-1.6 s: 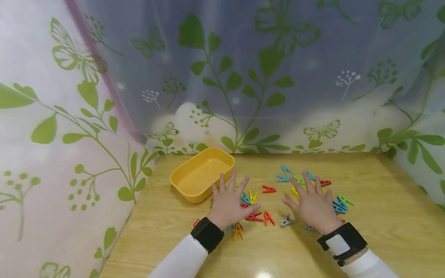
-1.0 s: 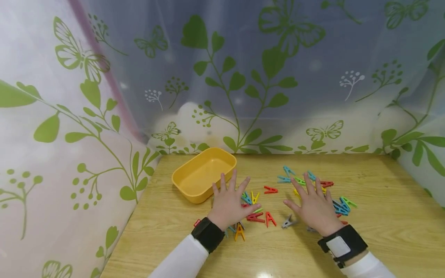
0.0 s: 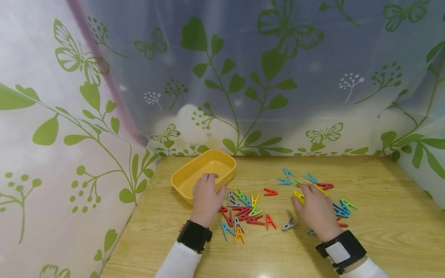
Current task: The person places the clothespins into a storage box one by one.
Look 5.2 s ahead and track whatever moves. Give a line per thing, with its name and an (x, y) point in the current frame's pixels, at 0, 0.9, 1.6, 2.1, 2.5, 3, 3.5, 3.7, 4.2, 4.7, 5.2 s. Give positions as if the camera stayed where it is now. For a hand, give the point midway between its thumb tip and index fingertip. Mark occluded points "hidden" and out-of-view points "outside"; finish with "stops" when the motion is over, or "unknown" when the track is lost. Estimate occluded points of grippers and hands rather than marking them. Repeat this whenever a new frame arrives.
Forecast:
yellow plastic storage box: (204, 175) (204, 177) (210, 176) (217, 175) (221, 174) (226, 173) (231, 172) (234, 171) (240, 171) (244, 172) (245, 171)
left hand: (221, 178) (178, 186) (183, 183) (190, 179) (193, 177) (197, 174) (202, 170) (205, 169) (210, 167) (213, 166) (214, 165)
right hand: (292, 189) (291, 189) (292, 188) (292, 186) (287, 181) (281, 175) (281, 174) (282, 174) (280, 171) (274, 171) (274, 172)

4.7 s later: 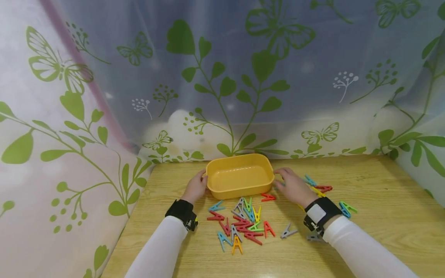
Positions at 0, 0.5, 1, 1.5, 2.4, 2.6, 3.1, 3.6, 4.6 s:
yellow plastic storage box: (240, 176) (241, 176) (241, 176) (244, 175) (247, 176) (247, 176) (249, 178) (252, 180) (255, 183)
left hand: (208, 171) (209, 171) (209, 174) (212, 176) (213, 176) (214, 176) (216, 176) (219, 175) (221, 173)
right hand: (271, 174) (271, 176) (272, 177) (274, 178) (277, 179) (278, 180) (279, 184) (278, 191) (276, 200)

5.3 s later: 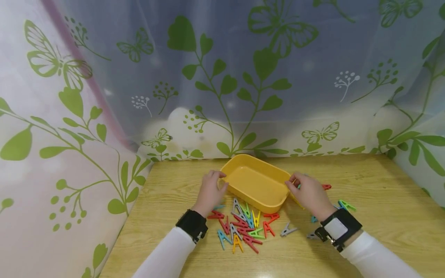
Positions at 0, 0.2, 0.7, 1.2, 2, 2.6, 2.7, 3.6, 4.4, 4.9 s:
left hand: (227, 178) (233, 186) (240, 190) (240, 190) (239, 185) (240, 184) (240, 184) (240, 184) (240, 186) (243, 194)
right hand: (284, 181) (285, 177) (284, 171) (285, 172) (290, 182) (289, 189) (289, 190) (289, 195) (288, 189) (286, 181)

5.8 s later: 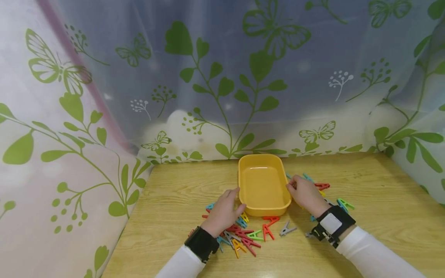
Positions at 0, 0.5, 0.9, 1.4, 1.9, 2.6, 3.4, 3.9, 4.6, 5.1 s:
yellow plastic storage box: (264, 185) (264, 185) (264, 187) (265, 191) stops
left hand: (242, 193) (242, 193) (242, 196) (243, 200) (242, 202) (243, 204) (243, 203) stops
right hand: (285, 184) (285, 185) (286, 187) (287, 190) (287, 193) (287, 194) (287, 195) (286, 195) (316, 186) (319, 195)

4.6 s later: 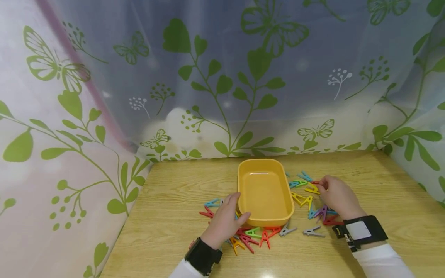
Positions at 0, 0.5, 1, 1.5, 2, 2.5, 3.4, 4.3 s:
blue clothespin: (314, 213) (314, 213) (314, 213) (314, 213) (314, 212) (314, 197) (274, 212) (280, 209)
right hand: (314, 185) (318, 193) (320, 197) (310, 203) (314, 203) (314, 193) (275, 208) (289, 190)

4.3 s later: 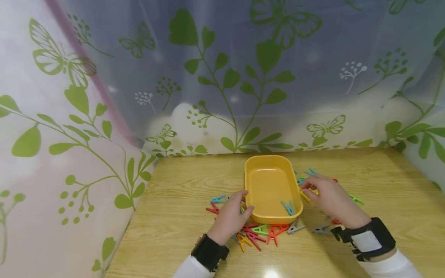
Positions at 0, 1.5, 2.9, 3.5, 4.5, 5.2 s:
yellow clothespin: hidden (320, 181) (275, 210) (272, 213) stops
yellow clothespin: (315, 198) (315, 198) (315, 198) hidden (310, 197) (306, 179)
right hand: (297, 188) (314, 172) (272, 207) (287, 187) (305, 195) (303, 179)

